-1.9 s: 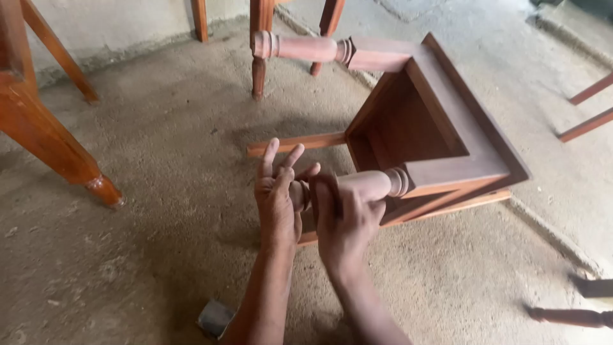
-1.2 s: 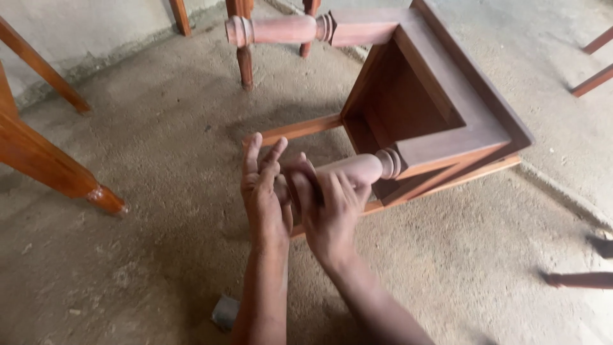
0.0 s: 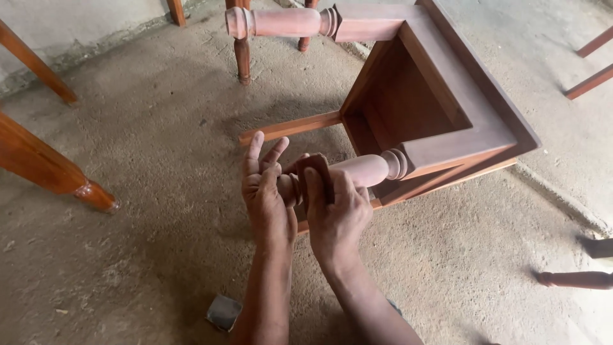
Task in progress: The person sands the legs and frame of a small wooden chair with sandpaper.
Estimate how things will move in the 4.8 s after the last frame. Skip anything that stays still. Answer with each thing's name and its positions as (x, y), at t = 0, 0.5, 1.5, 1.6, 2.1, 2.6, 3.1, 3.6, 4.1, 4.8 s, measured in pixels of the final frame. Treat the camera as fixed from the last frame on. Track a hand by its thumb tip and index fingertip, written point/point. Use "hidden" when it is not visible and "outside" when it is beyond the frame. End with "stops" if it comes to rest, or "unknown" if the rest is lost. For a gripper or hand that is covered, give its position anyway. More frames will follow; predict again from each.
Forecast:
reddish-brown folded sandpaper: (313, 172) (314, 180) (308, 181) (307, 203) (322, 220) (314, 171) (317, 188) (333, 223) (286, 214) (304, 216)
left hand: (274, 166)/(256, 135) (270, 161)/(254, 132) (278, 168)/(257, 138) (274, 168)/(259, 137) (276, 162)/(273, 134) (273, 165)/(268, 138) (270, 164)/(270, 137) (251, 150)/(266, 129) (280, 160)/(288, 138) (282, 165)/(286, 140)
right hand: (314, 173)/(322, 181) (313, 179)/(321, 176) (301, 178)/(308, 184) (300, 196)/(314, 208) (313, 228)/(326, 223) (315, 174)/(323, 179) (316, 194)/(323, 188) (332, 226)/(339, 217) (284, 234)/(302, 190) (301, 220)/(305, 189)

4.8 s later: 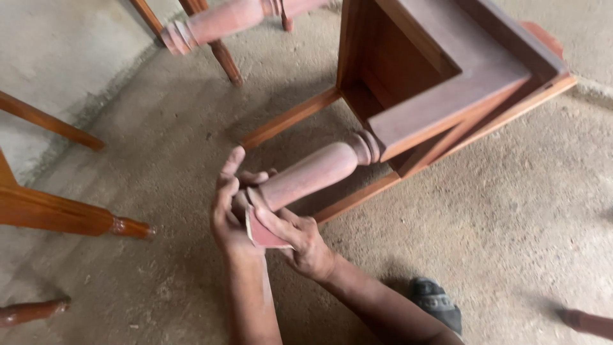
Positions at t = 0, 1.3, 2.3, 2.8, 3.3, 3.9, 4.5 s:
reddish-brown folded sandpaper: (263, 230) (253, 226) (256, 231) (295, 217) (267, 235) (295, 236) (278, 199)
left hand: (230, 182)/(236, 152) (224, 185)/(235, 153) (224, 189)/(233, 166) (229, 185)/(236, 153) (229, 191)/(236, 165) (225, 181)/(234, 154) (216, 180)/(233, 158)
right hand: (265, 234)/(257, 203) (260, 232)/(258, 206) (253, 238)/(252, 208) (302, 232)/(292, 209) (263, 225)/(264, 202) (301, 251)/(297, 238) (273, 202)/(283, 195)

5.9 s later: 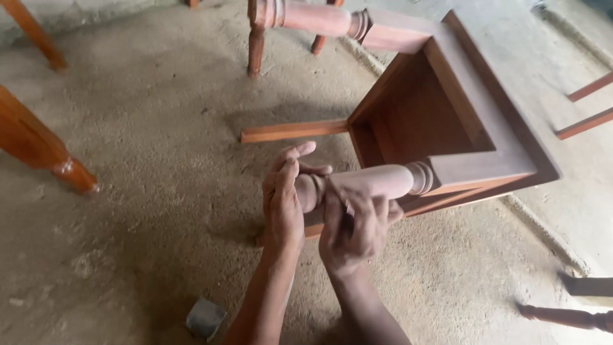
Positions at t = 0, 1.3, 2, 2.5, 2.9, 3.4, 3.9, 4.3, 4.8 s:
reddish-brown folded sandpaper: (343, 199) hidden hidden (376, 185) (323, 181) (354, 184) (315, 150) (325, 179) (356, 223)
left hand: (290, 161)/(308, 146) (315, 176)/(357, 171) (343, 174)/(359, 172) (268, 184)/(299, 162) (281, 177)/(292, 157) (288, 171)/(283, 161) (283, 168)/(280, 159) (287, 172)/(280, 162) (286, 170)/(292, 159)
right hand: (330, 196)/(344, 192) (303, 237)/(299, 227) (320, 219)/(316, 234) (368, 200)/(361, 192) (316, 184)/(331, 184) (337, 208)/(341, 211) (305, 158)/(319, 168) (324, 190)/(336, 190) (361, 236)/(364, 241)

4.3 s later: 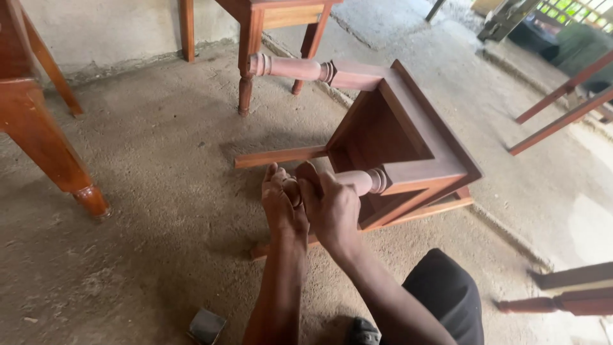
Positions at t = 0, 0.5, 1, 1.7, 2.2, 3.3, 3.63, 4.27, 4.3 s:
reddish-brown folded sandpaper: (307, 175) (332, 204) (343, 216) (338, 199) (299, 258) (277, 331) stops
dark grey folded sandpaper: (206, 327) (206, 327) (206, 327) (206, 327) (206, 327) (293, 251) (310, 232) (366, 154) (329, 154)
left hand: (281, 176)/(275, 169) (280, 169)/(284, 163) (284, 169)/(286, 161) (279, 167)/(280, 159) (214, 251)/(195, 246) (287, 243)/(279, 238) (304, 239)/(298, 231) (261, 177)/(262, 181) (245, 175)/(246, 177)
right hand: (307, 179)/(315, 180) (333, 207)/(337, 212) (340, 218)/(338, 213) (338, 201)/(343, 200) (296, 261)/(288, 256) (337, 257)/(310, 231) (342, 233)/(317, 231) (367, 186)/(352, 179) (348, 179)/(331, 174)

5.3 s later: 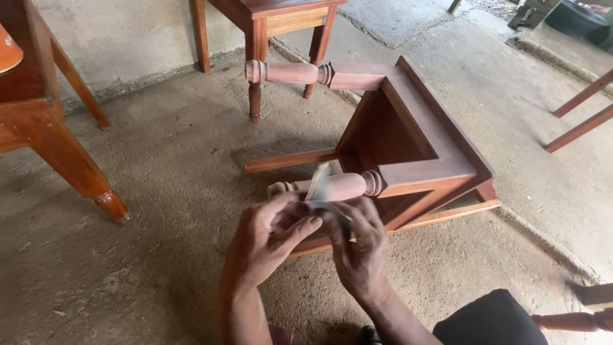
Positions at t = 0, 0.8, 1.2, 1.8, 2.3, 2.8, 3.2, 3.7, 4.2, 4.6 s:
dark grey folded sandpaper: (320, 190) (283, 160) (280, 160) (293, 197) (302, 219) (277, 191) (265, 194) (358, 184) (334, 189) (262, 188)
left hand: (315, 225)/(309, 201) (259, 173)/(270, 162) (272, 176)/(271, 166) (274, 179)/(266, 167) (274, 179)/(270, 168) (271, 180)/(270, 170) (268, 178)/(278, 181) (263, 169)/(275, 163) (272, 168)/(278, 163) (268, 168)/(274, 160)
right hand: (328, 215)/(329, 206) (281, 155)/(298, 158) (284, 163)/(298, 163) (293, 181)/(304, 187) (297, 208)/(307, 213) (278, 179)/(294, 190) (269, 184)/(283, 191) (353, 178)/(382, 182) (350, 200)/(337, 188) (270, 199)/(262, 181)

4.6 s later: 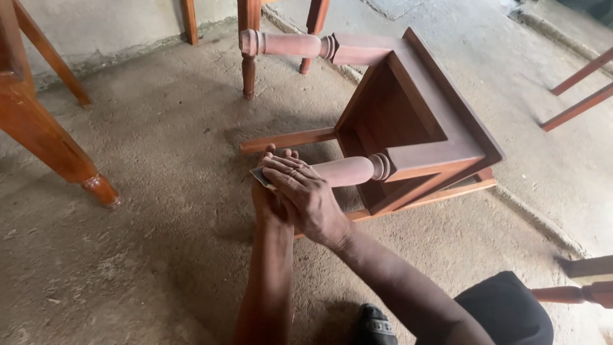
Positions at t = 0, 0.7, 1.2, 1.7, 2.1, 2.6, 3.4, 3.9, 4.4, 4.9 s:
dark grey folded sandpaper: (264, 177) (332, 177) (329, 176) (317, 178) (311, 196) (266, 186) (346, 155) (349, 167) (303, 180) (291, 189)
left hand: (267, 153)/(273, 144) (268, 154)/(278, 141) (271, 155)/(282, 142) (272, 159)/(282, 145) (274, 156)/(288, 142) (270, 152)/(287, 145) (250, 137)/(248, 122) (262, 135)/(269, 123) (261, 140)/(269, 130) (265, 155)/(284, 139)
right hand: (273, 188)/(263, 169) (334, 187)/(321, 180) (331, 192)/(321, 177) (327, 192)/(317, 176) (320, 211)/(302, 213) (276, 200)/(268, 184) (341, 175)/(332, 157) (358, 185)/(350, 155) (322, 197)/(312, 171) (305, 204)/(296, 180)

